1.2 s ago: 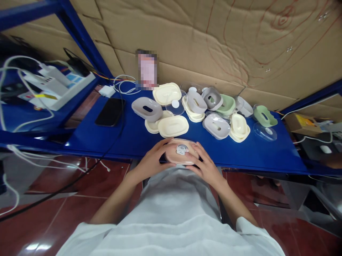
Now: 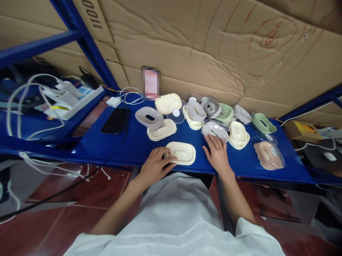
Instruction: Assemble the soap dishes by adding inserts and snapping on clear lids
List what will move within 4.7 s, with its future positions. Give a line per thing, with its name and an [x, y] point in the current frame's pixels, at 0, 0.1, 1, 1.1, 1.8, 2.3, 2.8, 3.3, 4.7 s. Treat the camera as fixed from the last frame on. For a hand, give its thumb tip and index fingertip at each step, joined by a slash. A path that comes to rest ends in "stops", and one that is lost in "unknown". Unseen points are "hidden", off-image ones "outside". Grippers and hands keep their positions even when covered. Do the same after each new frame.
lavender-grey soap dish: [215, 132] [208, 134] [180, 152] [180, 152] [179, 152] [176, 152] [177, 151] [182, 152] [286, 159]
clear lid with sticker: [176, 113] [176, 113] [176, 113] [175, 114] [205, 141] [178, 149] [178, 149] [183, 150] [288, 158]
cream insert: [162, 130] [162, 130] [162, 130] [162, 130] [162, 130] [162, 130] [162, 130] [162, 130] [182, 153]
cream insert: hidden [216, 133] [216, 133] [216, 133] [216, 133] [216, 133] [216, 133] [216, 133] [208, 138]
left hand: [174, 162]/[176, 159] [174, 163]/[176, 160] [173, 161]/[175, 155] [173, 161]/[175, 155] [172, 162]/[174, 157] [172, 161]/[174, 145] [172, 161]/[172, 147] [172, 163]/[173, 145] [171, 161]/[174, 160]
right hand: [204, 146]/[203, 137] [203, 146]/[197, 140] [186, 130]/[179, 122] [180, 125]/[176, 121] [206, 152]/[214, 139] [188, 166]/[181, 154] [187, 162]/[180, 152] [189, 165]/[190, 147] [210, 149]/[206, 143]

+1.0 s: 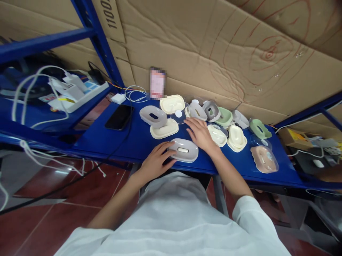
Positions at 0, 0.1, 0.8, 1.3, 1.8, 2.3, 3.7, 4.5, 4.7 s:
lavender-grey soap dish: [183, 150] [183, 150] [182, 150] [181, 149] [181, 149] [186, 150] [280, 161] stops
clear lid with sticker: [178, 114] [179, 114] [206, 141] [181, 147] [182, 147] [187, 148] [281, 160] stops
cream insert: [165, 129] [165, 129] [165, 129] [165, 129] [165, 129] [165, 129] [184, 151] [184, 142] [168, 140]
cream insert: [217, 135] [217, 135] [217, 135] [217, 135] [217, 135] [217, 135] [209, 139] [193, 150] [195, 145]
left hand: [174, 159]/[177, 154] [174, 159]/[176, 154] [174, 160]/[175, 155] [173, 159]/[176, 143] [174, 159]/[175, 145] [174, 161]/[175, 143] [172, 159]/[175, 158] [176, 152]/[178, 149] [163, 153]/[165, 149]
right hand: [188, 130]/[182, 122] [183, 125]/[179, 121] [207, 153]/[214, 140] [189, 165]/[183, 153] [188, 160]/[182, 151] [189, 164]/[192, 146] [210, 149]/[206, 144] [196, 158]/[198, 144] [201, 156]/[199, 149]

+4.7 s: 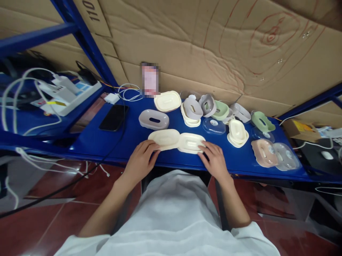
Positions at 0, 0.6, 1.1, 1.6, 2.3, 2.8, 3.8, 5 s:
cream insert: [164, 139] [171, 147] [174, 152] hidden hidden hidden hidden hidden
lavender-grey soap dish: [154, 119] [166, 136] [172, 142] [173, 143] [177, 148] [177, 148] [176, 147] [146, 124]
cream insert: [191, 143] [201, 138] [201, 138] [201, 138] [201, 138] [201, 138] [201, 138] [178, 147]
clear lid with sticker: [214, 125] [214, 125] [214, 125] [215, 128] [178, 145] [177, 145] [175, 144] [145, 121]
left hand: [159, 152]/[161, 149] [164, 145]/[167, 140] [166, 155]/[173, 148] [167, 156]/[173, 150] [172, 160]/[175, 144] [172, 159]/[175, 154] [172, 159]/[173, 152] [173, 158]/[179, 154]
right hand: [200, 154]/[197, 147] [180, 160]/[180, 143] [183, 154]/[175, 149] [216, 136]/[217, 126] [185, 160]/[177, 151] [185, 158]/[180, 146] [185, 158]/[176, 150] [193, 123]/[193, 113]

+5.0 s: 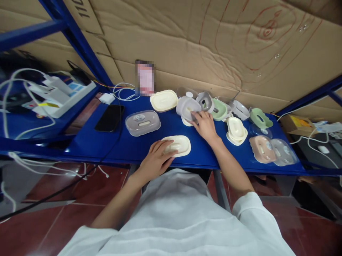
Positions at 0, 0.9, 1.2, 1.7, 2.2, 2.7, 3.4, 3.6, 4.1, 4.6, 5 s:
lavender-grey soap dish: [189, 109] [178, 147] [179, 147] [179, 146] [179, 147] [179, 147] [176, 146] [175, 146] [174, 146] [169, 145] [153, 133]
clear lid with sticker: [188, 94] [188, 94] [188, 94] [188, 94] [187, 96] [177, 144] [177, 143] [175, 143] [174, 144] [169, 143] [154, 130]
cream insert: [187, 116] [187, 116] [187, 116] [187, 116] [187, 116] [187, 116] [187, 116] [187, 116] [187, 116] [187, 116] [191, 135]
lavender-grey soap dish: [205, 102] [205, 102] [205, 102] [207, 106] [204, 113] stops
left hand: [171, 157]/[178, 153] [174, 160]/[174, 154] [173, 159]/[173, 155] [172, 158]/[174, 154] [172, 157]/[174, 154] [172, 157]/[176, 145] [171, 156]/[173, 147] [171, 156]/[170, 147] [169, 156]/[168, 148] [165, 155]/[162, 149] [162, 151]/[167, 146]
right hand: [191, 121]/[191, 112] [186, 161]/[181, 152] [191, 151]/[185, 145] [207, 118]/[204, 116] [196, 95]/[196, 88] [191, 154]/[190, 145] [188, 158]/[177, 151] [187, 157]/[176, 151] [186, 155]/[176, 146] [178, 156]/[173, 141] [190, 150]/[187, 146]

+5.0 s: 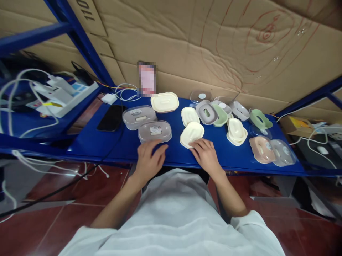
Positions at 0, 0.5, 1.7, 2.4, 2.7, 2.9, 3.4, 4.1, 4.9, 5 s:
cream insert: [192, 134] [183, 147] hidden hidden hidden hidden hidden hidden hidden hidden
cream insert: [190, 116] [190, 116] [190, 116] [190, 116] [190, 116] [190, 116] [190, 116] [190, 116] [197, 142] [198, 142]
lavender-grey soap dish: [207, 112] [208, 121] [180, 147] [179, 148] [179, 148] [181, 148] [178, 149] [176, 147] [166, 142] [167, 142]
clear lid with sticker: hidden hidden [218, 107] [210, 134] [210, 142] [218, 144] [180, 146] [177, 143] [165, 139] [167, 139]
left hand: [163, 151]/[168, 146] [177, 158]/[174, 154] [174, 158]/[180, 152] [174, 158]/[179, 153] [174, 158]/[179, 153] [174, 159]/[178, 153] [173, 159]/[177, 145] [173, 156]/[172, 143] [177, 162]/[185, 155] [171, 155]/[176, 145]
right hand: [190, 150]/[188, 145] [206, 130]/[206, 131] [200, 145]/[193, 137] [220, 124]/[214, 123] [207, 146]/[209, 134] [212, 150]/[213, 140] [180, 159]/[171, 153] [179, 155]/[173, 143] [216, 148]/[208, 142] [210, 148]/[205, 142]

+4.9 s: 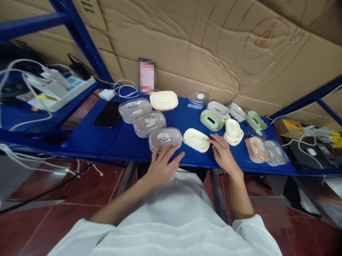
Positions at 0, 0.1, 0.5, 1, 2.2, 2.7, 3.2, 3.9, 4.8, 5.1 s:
cream insert: [196, 140] [197, 140] [203, 141] [180, 146] [180, 147] [182, 156] hidden hidden hidden hidden
lavender-grey soap dish: [165, 139] [166, 140] [178, 130] [183, 120] stops
clear lid with sticker: [164, 137] [166, 137] [178, 128] [183, 116] stops
green soap dish: [212, 120] [212, 120] [212, 120] [211, 120] [201, 138] [184, 145] [183, 146] [183, 148] [182, 148] [186, 142]
clear lid with sticker: [200, 97] [200, 97] [200, 97] [200, 97] [200, 97] [200, 97] [199, 97] [182, 143] [183, 145] [188, 140]
left hand: [175, 160]/[184, 153] [169, 153]/[175, 143] [174, 140]/[185, 129] [178, 157]/[184, 149] [175, 157]/[178, 155] [174, 157]/[180, 145] [176, 157]/[179, 151] [176, 159]/[180, 141] [175, 157]/[175, 149] [171, 142]/[174, 135]
right hand: [214, 147]/[206, 141] [208, 147]/[203, 141] [203, 153]/[201, 145] [208, 131]/[211, 121] [218, 136]/[214, 130] [193, 158]/[186, 150] [204, 109]/[201, 99] [187, 159]/[187, 145] [188, 160]/[179, 153] [189, 154]/[185, 146]

